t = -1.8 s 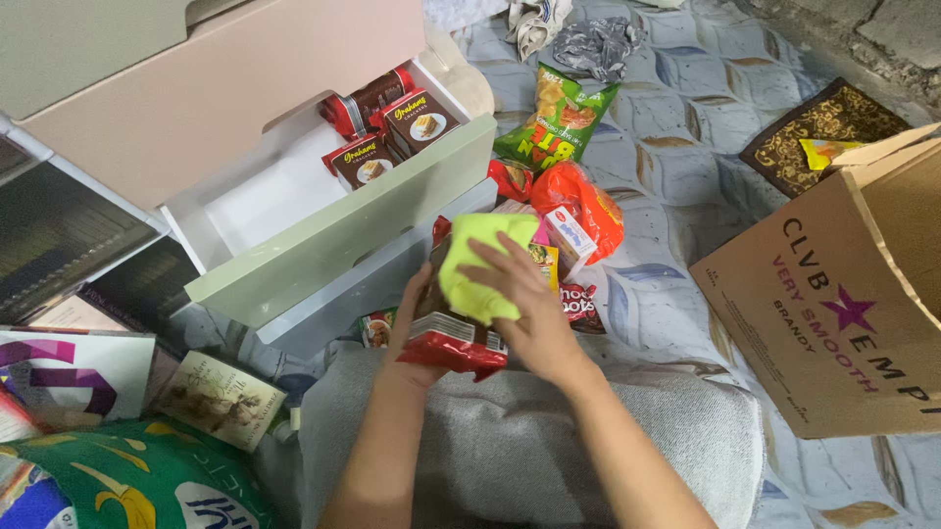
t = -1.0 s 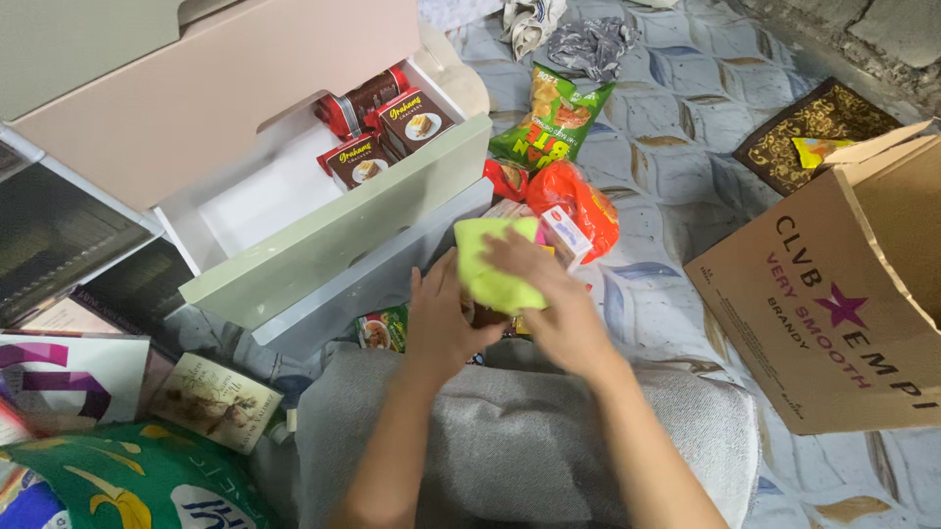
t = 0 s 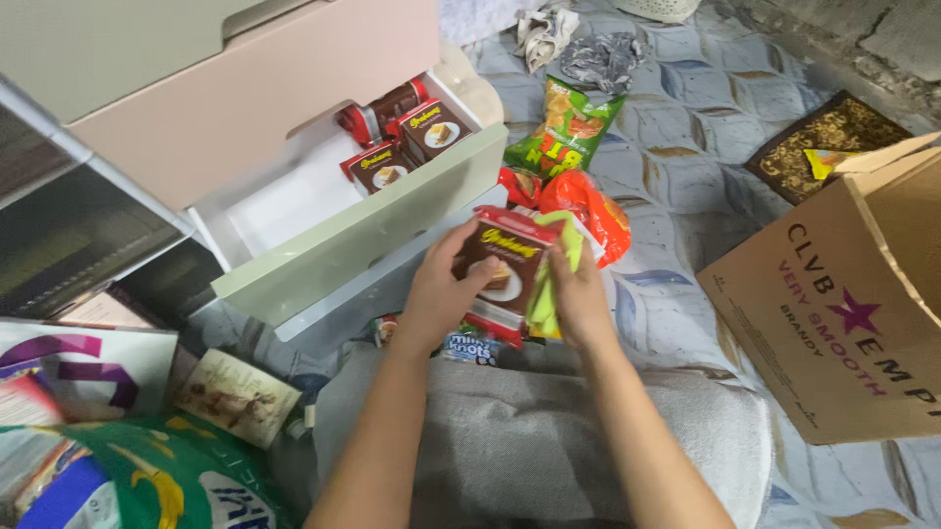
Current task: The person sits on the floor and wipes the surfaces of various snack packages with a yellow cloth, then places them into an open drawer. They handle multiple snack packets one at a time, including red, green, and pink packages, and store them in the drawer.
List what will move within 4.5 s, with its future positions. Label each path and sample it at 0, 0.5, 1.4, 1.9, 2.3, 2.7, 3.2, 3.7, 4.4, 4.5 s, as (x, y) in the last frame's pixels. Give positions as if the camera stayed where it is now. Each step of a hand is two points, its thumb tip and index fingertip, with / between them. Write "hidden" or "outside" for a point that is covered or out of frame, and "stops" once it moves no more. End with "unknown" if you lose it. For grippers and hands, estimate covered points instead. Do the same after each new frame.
yellow cloth: (556, 272) (560, 205) (537, 201) (522, 230) (519, 273) (497, 243) (461, 226) (443, 156) (332, 70) (313, 56)
red and brown Grahams cracker pack: (503, 275) (492, 262) (493, 269) (478, 269) (446, 266) (429, 271) (399, 253) (401, 219) (332, 149) (324, 135)
left hand: (497, 263)/(474, 220) (499, 268)/(467, 233) (471, 258)/(473, 242) (466, 256)/(455, 242) (436, 252)/(420, 238) (409, 255)/(398, 237) (375, 229)/(371, 219) (380, 196)/(378, 187) (284, 127)/(312, 141) (270, 133)/(310, 133)
right hand: (553, 246)/(552, 225) (563, 227)/(574, 183) (535, 218)/(529, 194) (521, 248)/(509, 222) (511, 263)/(495, 237) (508, 234)/(496, 200) (458, 226)/(445, 195) (438, 155)/(433, 129) (331, 85)/(320, 52) (316, 78)/(303, 49)

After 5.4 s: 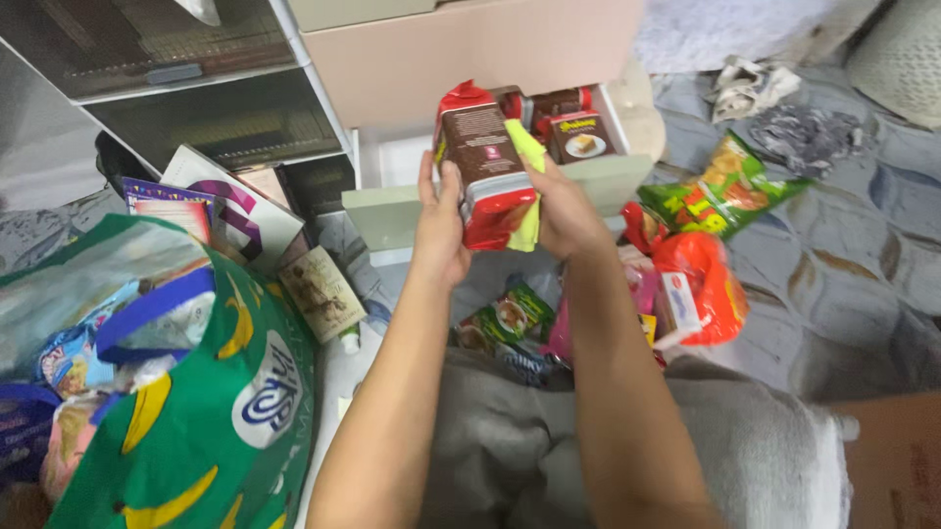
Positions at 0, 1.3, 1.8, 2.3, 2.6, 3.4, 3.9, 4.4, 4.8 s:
yellow cloth: (526, 176) (596, 195) (593, 199) (589, 200) (591, 188) (634, 228) (677, 314) (686, 332) (694, 317)
red and brown Grahams cracker pack: (484, 165) (476, 119) (488, 142) (492, 138) (503, 130) stops
left hand: (445, 165)/(428, 152) (479, 99)/(455, 115) (478, 133)/(454, 129) (493, 143)/(478, 135) (500, 122)/(469, 136) (498, 131)/(472, 107) (515, 265)/(504, 240) (612, 377)/(629, 361) (635, 405)/(670, 408)
right hand: (522, 159)/(508, 136) (625, 174)/(589, 178) (624, 179)/(593, 180) (623, 180)/(591, 182) (624, 170)/(590, 169) (666, 211)/(639, 205) (710, 297)/(684, 280) (723, 317)/(687, 302) (734, 304)/(699, 290)

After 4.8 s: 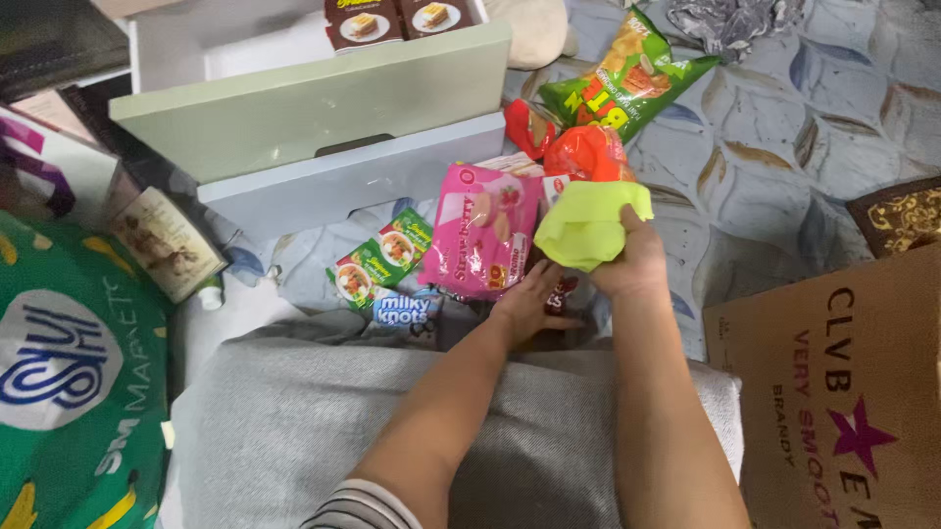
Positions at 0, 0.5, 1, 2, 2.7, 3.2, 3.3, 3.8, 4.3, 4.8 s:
yellow cloth: (590, 223) (620, 200) (625, 189) (492, 236) (415, 139) (431, 77) (433, 71) (418, 9) outside outside
green plastic drawer: (321, 106) (321, 106) (321, 106) (321, 106) (321, 106) (335, 97) (338, 94) (325, 54) (313, 31) (319, 35)
yellow and red Choco Knots snack packets: (557, 298) (557, 299) (436, 198) (391, 264) stops
left hand: (538, 324)/(575, 323) (546, 315)/(563, 314) (410, 217)/(386, 195) (372, 243)/(359, 224) (240, 150)/(226, 143) (246, 107)/(216, 115) (246, 102)/(225, 103) (242, 61)/(212, 72) (242, 44)/(203, 53) (222, 22)/(238, 25)
right hand: (628, 204)/(595, 194) (660, 192)/(627, 172) (668, 181)/(632, 156) (520, 213)/(495, 211) (431, 117)/(409, 111) (454, 58)/(433, 48) (454, 46)/(435, 34) outside outside outside

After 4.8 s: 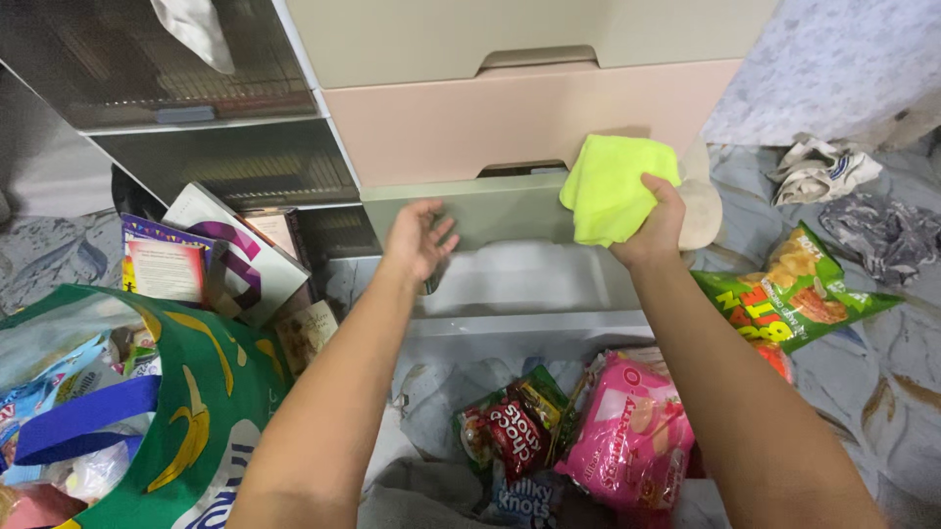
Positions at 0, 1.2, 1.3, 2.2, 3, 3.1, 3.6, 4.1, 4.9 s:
yellow cloth: (617, 188) (754, 380) (807, 415) (847, 507) (848, 506) (853, 507) (861, 517) (850, 505) (853, 502)
small white box with red logo: (732, 455) (732, 455) (732, 455) (778, 470) outside outside outside stops
left hand: (435, 203)/(439, 197) (556, 335)/(559, 316) (582, 351)/(583, 332) (762, 488)/(753, 434) outside/(739, 485) outside/(738, 492) (741, 478)/(735, 459) (704, 425)/(683, 383) (589, 386)/(577, 384)
right hand: (645, 177)/(620, 156) (790, 372)/(755, 352) (842, 408)/(804, 383) (891, 511)/(855, 485) (890, 510)/(856, 481) (899, 517)/(863, 485) (909, 525)/(869, 493) (894, 510)/(856, 480) (898, 511)/(861, 480)

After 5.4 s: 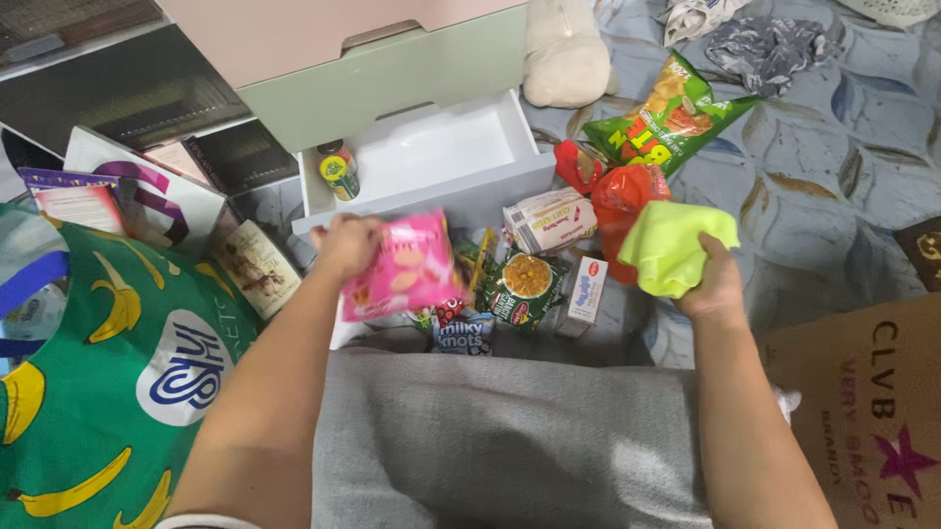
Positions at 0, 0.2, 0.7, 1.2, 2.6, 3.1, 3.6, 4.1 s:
yellow cloth: (676, 245) (630, 232) (614, 243) (594, 239) (532, 229) (475, 263) (519, 241) (516, 237)
pink strawberry snack pack: (403, 267) (400, 296) (382, 302) stops
green Pancit Canton noodle packet: (523, 289) (523, 289) (523, 289) (524, 280) (454, 284) (466, 251) (502, 294) (484, 291)
left hand: (381, 234)/(384, 231) (391, 268)/(398, 262) (533, 279)/(520, 256) (517, 297)/(485, 277) (406, 241)/(439, 226) (432, 238)/(458, 218) (449, 240)/(468, 223) (426, 247)/(443, 227)
right hand: (701, 232)/(679, 220) (652, 218)/(633, 207) (639, 229)/(616, 221) (620, 227)/(599, 221) (530, 215)/(537, 206) (469, 317)/(456, 259) (509, 255)/(519, 208) (504, 274)/(527, 210)

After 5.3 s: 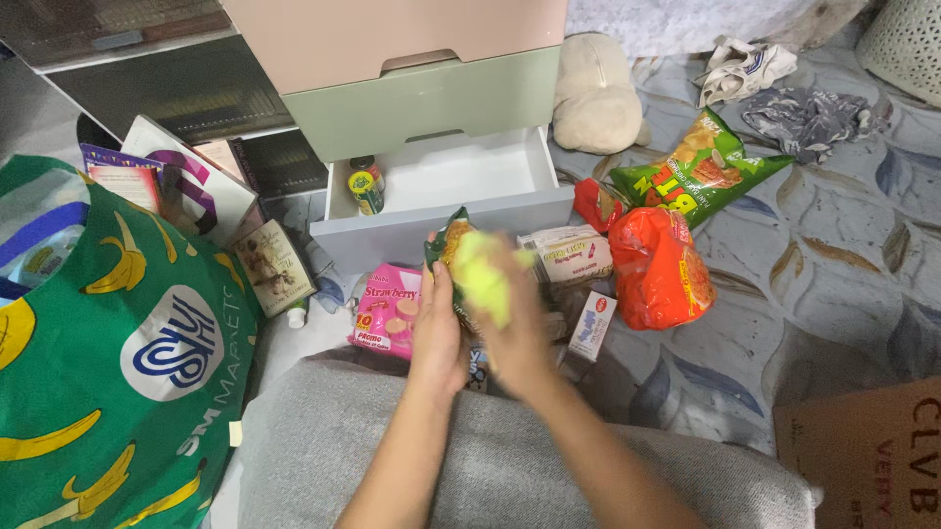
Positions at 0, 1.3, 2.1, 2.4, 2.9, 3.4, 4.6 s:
yellow cloth: (485, 275) (528, 290) (509, 284) (490, 302) (450, 305) (517, 278) (538, 271)
green Pancit Canton noodle packet: (459, 264) (445, 260) (450, 262) (430, 287) (451, 267) (458, 278) (476, 286)
left hand: (441, 270)/(436, 241) (422, 270)/(405, 247) (419, 275)/(427, 258) (418, 282)/(419, 280) (433, 295)/(451, 279) (423, 278)/(463, 271) (434, 281)/(445, 255)
right hand: (474, 301)/(496, 248) (548, 263)/(524, 260) (509, 272)/(491, 261) (493, 291)/(494, 268) (451, 341)/(428, 282) (513, 280)/(532, 232) (527, 256)/(548, 224)

